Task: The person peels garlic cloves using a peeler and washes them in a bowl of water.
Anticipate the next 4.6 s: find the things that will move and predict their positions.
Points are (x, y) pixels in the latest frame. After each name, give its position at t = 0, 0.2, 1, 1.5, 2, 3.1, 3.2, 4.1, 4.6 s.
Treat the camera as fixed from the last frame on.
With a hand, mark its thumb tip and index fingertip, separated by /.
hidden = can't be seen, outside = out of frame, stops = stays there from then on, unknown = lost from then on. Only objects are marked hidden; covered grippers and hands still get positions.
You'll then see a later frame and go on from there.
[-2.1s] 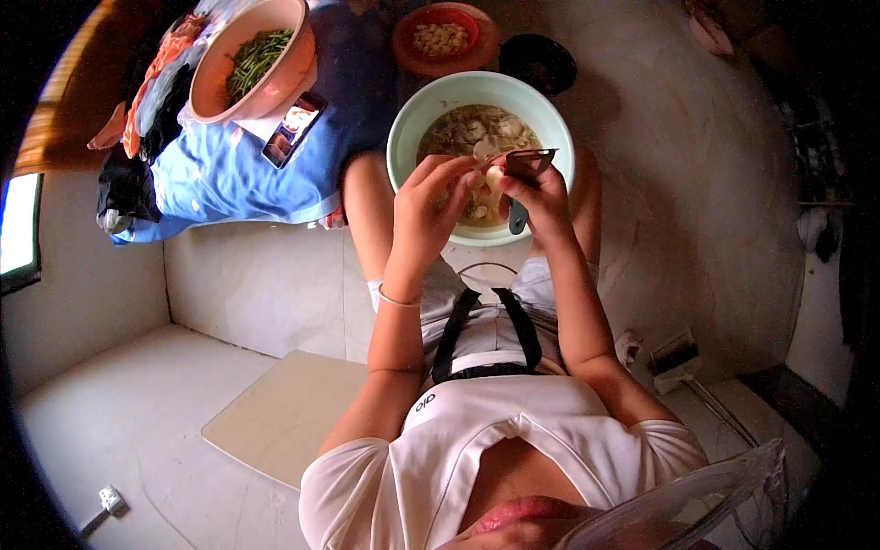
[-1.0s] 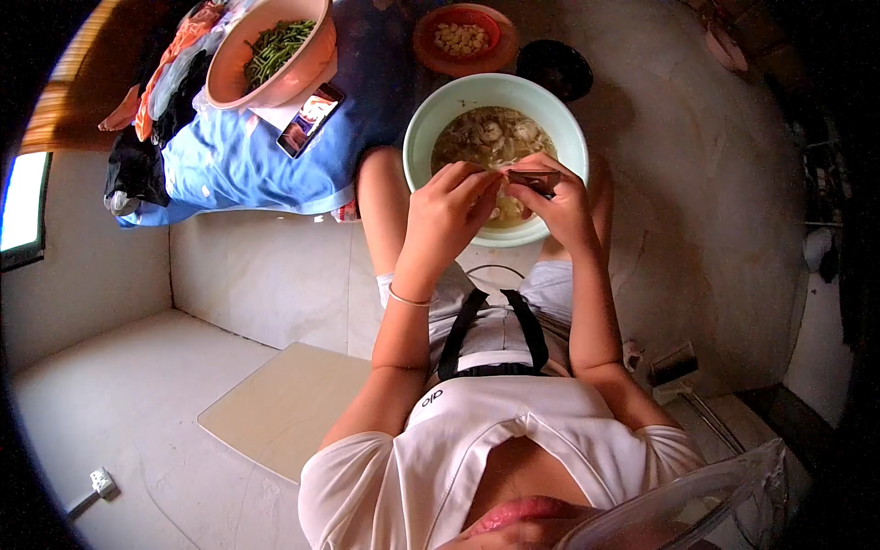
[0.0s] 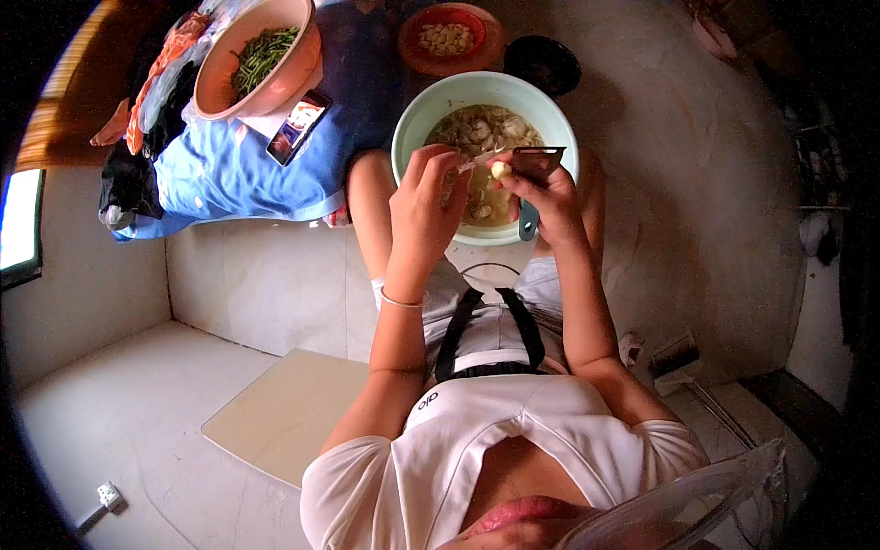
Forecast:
garlic clove: (500, 169) (495, 173) (493, 175) (497, 176) (499, 172) (510, 161) (511, 161) (501, 179) (522, 163)
left hand: (465, 170)/(460, 162) (474, 180)/(472, 156) (470, 185)/(480, 166) (477, 186)/(481, 168) (478, 182)/(477, 165) (472, 181)/(473, 174) (468, 173)/(469, 167) (458, 148)/(455, 145) (469, 173)/(473, 165)
right hand: (509, 172)/(502, 156) (502, 178)/(498, 161) (496, 182)/(496, 165) (501, 177)/(503, 162) (514, 176)/(504, 159) (528, 155)/(506, 146) (530, 155)/(508, 146) (519, 175)/(498, 160) (528, 163)/(527, 150)

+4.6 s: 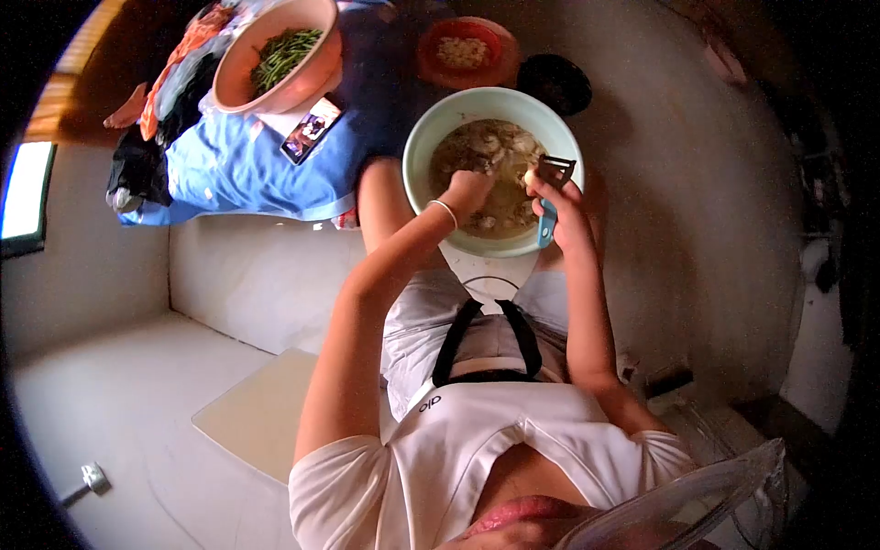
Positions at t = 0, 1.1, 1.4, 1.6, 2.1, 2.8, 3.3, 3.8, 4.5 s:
peeler with teal handle: (550, 197) (544, 197) (541, 200) (542, 199) (545, 199) (545, 194) (537, 190) (504, 184) (493, 184)
left hand: (477, 186)/(482, 178) (498, 182)/(489, 186) (493, 189)/(490, 183) (490, 201)/(485, 202) (487, 163)/(487, 157) (493, 121)/(489, 120) (470, 33)/(469, 28) (451, 203)/(462, 194) (474, 210)/(475, 204)
right hand: (536, 178)/(535, 166) (532, 173)/(530, 176) (533, 173)/(525, 179) (532, 173)/(527, 178) (536, 175)/(528, 180) (536, 174)/(529, 184) (527, 182)/(522, 177) (495, 184)/(495, 185) (483, 193)/(491, 185)

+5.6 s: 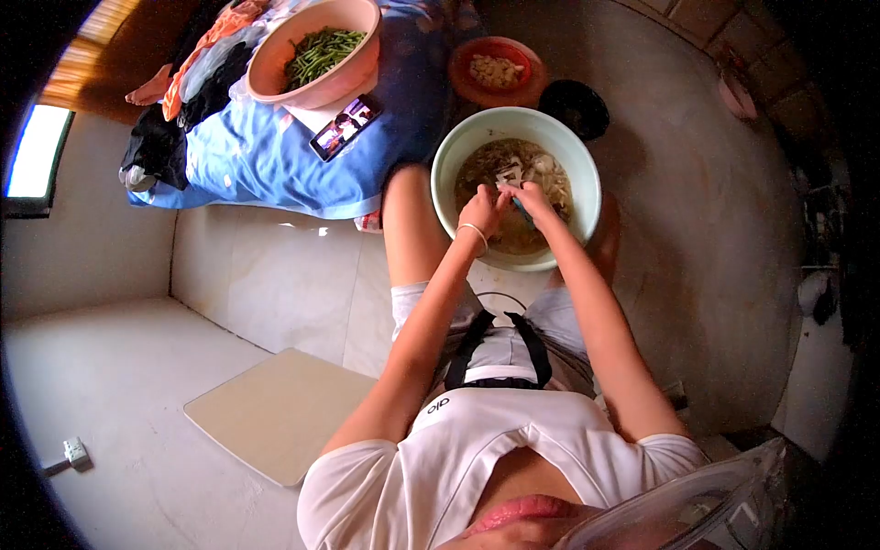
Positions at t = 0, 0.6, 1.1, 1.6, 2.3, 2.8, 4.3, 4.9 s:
peeler with teal handle: (516, 198) (525, 198) (532, 181) (518, 183) (525, 185) (519, 190) (523, 202) (528, 200)
left hand: (507, 189)/(493, 197) (492, 176)/(497, 180) (489, 173)/(496, 167) (495, 176)/(506, 173) (503, 178)/(504, 179) (498, 176)/(496, 178) (513, 186)/(504, 189) (488, 166)/(491, 173)
right hand: (502, 181)/(512, 192) (512, 177)/(510, 184) (516, 196)/(519, 190) (502, 177)/(504, 178) (511, 181)/(512, 185) (505, 180)/(507, 181) (519, 180)/(516, 189) (517, 199)/(521, 202)

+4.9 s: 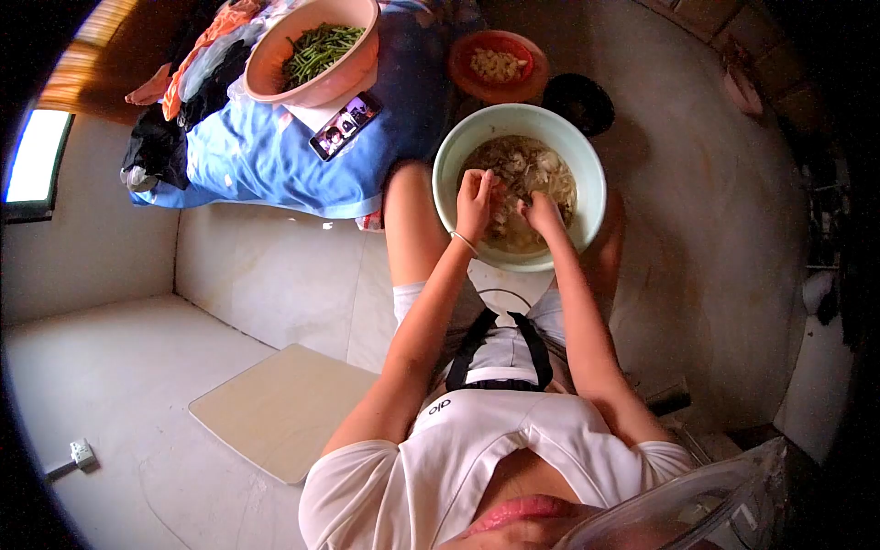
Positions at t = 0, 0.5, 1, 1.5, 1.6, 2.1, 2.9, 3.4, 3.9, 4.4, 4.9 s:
peeler with teal handle: (529, 199) (535, 181) (530, 207) (540, 212) (544, 206) (537, 204) (535, 212) (539, 219) (539, 223) (535, 220) (540, 236)
garlic clove: hidden hidden hidden hidden (499, 183) (500, 173) (506, 181) (514, 184) (515, 182) (509, 184) (460, 159)
left hand: (488, 168)/(491, 175) (501, 217)/(498, 220) (502, 216)/(495, 215) (506, 186)/(498, 191) (502, 178)/(502, 186) (491, 163)/(499, 167) (501, 166)/(503, 174) (505, 168)/(508, 175) (508, 177)/(519, 175) (506, 172)/(515, 180) (450, 150)/(461, 164)
right hand: (518, 198)/(523, 201) (531, 187)/(538, 191) (528, 212)/(532, 212) (529, 199)/(534, 206) (534, 192)/(537, 201) (533, 188)/(524, 199) (532, 192)/(523, 205) (536, 197)/(529, 210) (538, 200)/(532, 224) (532, 200)/(529, 218) (537, 214)/(530, 229)

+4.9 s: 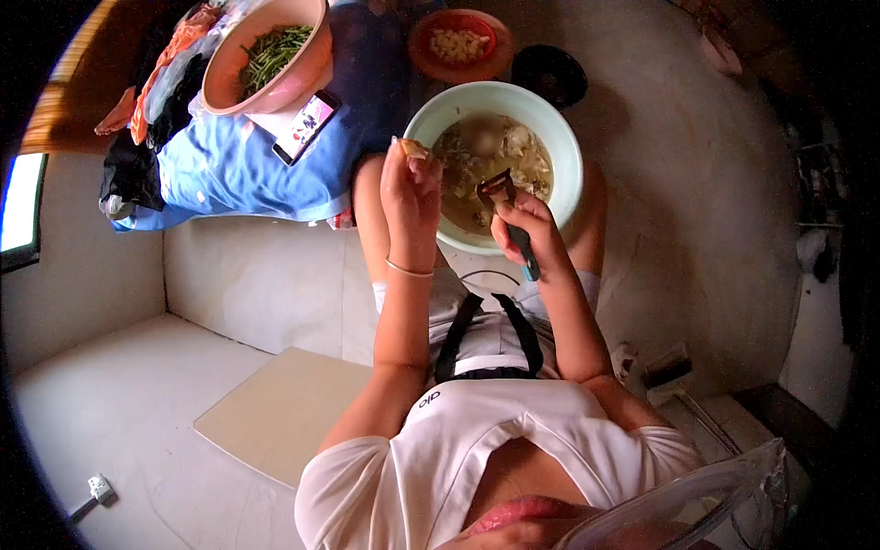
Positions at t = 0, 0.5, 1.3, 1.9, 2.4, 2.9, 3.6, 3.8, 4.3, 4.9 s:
peeler with teal handle: (509, 220) (523, 182) (501, 183) (515, 165) (507, 189) stops
garlic clove: (414, 148) (432, 168) (463, 175) (442, 162) (481, 174) (487, 178) (488, 180) (488, 180) (486, 180) (488, 170)
left hand: (402, 141)/(415, 154) (416, 151)/(428, 152) (465, 177)/(461, 159) (438, 161)/(446, 150) (481, 181)/(483, 163) (474, 176)/(484, 167) (475, 181)/(482, 168) (475, 184)/(484, 169) (472, 182)/(473, 171) (473, 176)/(471, 178)
right hand: (503, 197)/(497, 214) (503, 168)/(499, 165) (475, 176)/(483, 158) (492, 167)/(500, 162) (495, 167)/(490, 161) (503, 167)/(491, 149) (501, 170)/(495, 157) (501, 170)/(490, 157) (498, 170)/(492, 155) (496, 172)/(492, 165)

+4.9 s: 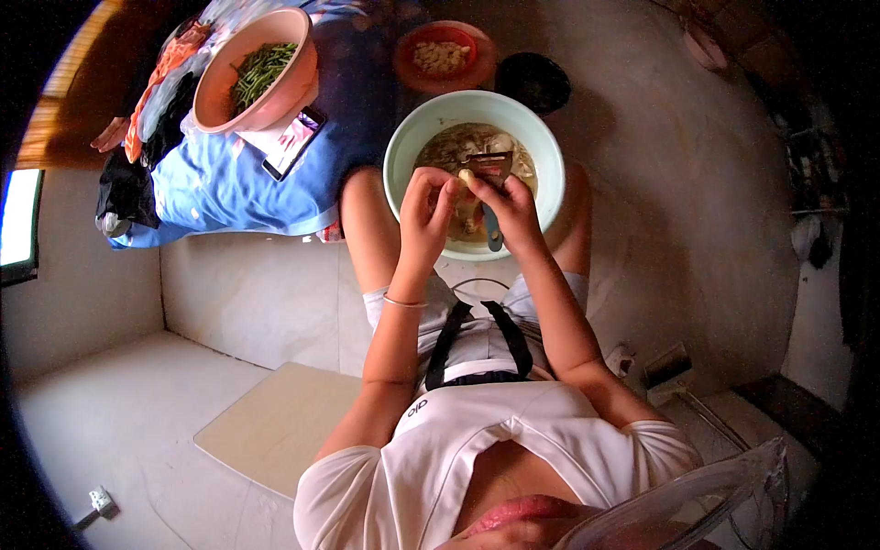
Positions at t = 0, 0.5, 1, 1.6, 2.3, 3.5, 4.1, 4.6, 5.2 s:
garlic clove: (466, 176) (477, 171) (468, 183) (465, 183) (474, 179) (475, 186) (477, 192) (483, 194) (472, 193)
left hand: (452, 183)/(450, 185) (455, 186)/(454, 188) (457, 186)/(457, 179) (453, 187)/(453, 181) (461, 195)/(461, 179) (466, 191)/(460, 186) (459, 191)/(455, 182) (440, 176)/(435, 165) (470, 193)/(465, 186)
right hand: (473, 177)/(470, 170) (492, 168)/(481, 164) (479, 181)/(474, 171) (477, 181)/(470, 173) (477, 185)/(474, 172) (493, 180)/(481, 173) (489, 184)/(481, 174) (494, 192)/(481, 178) (482, 193)/(480, 177)

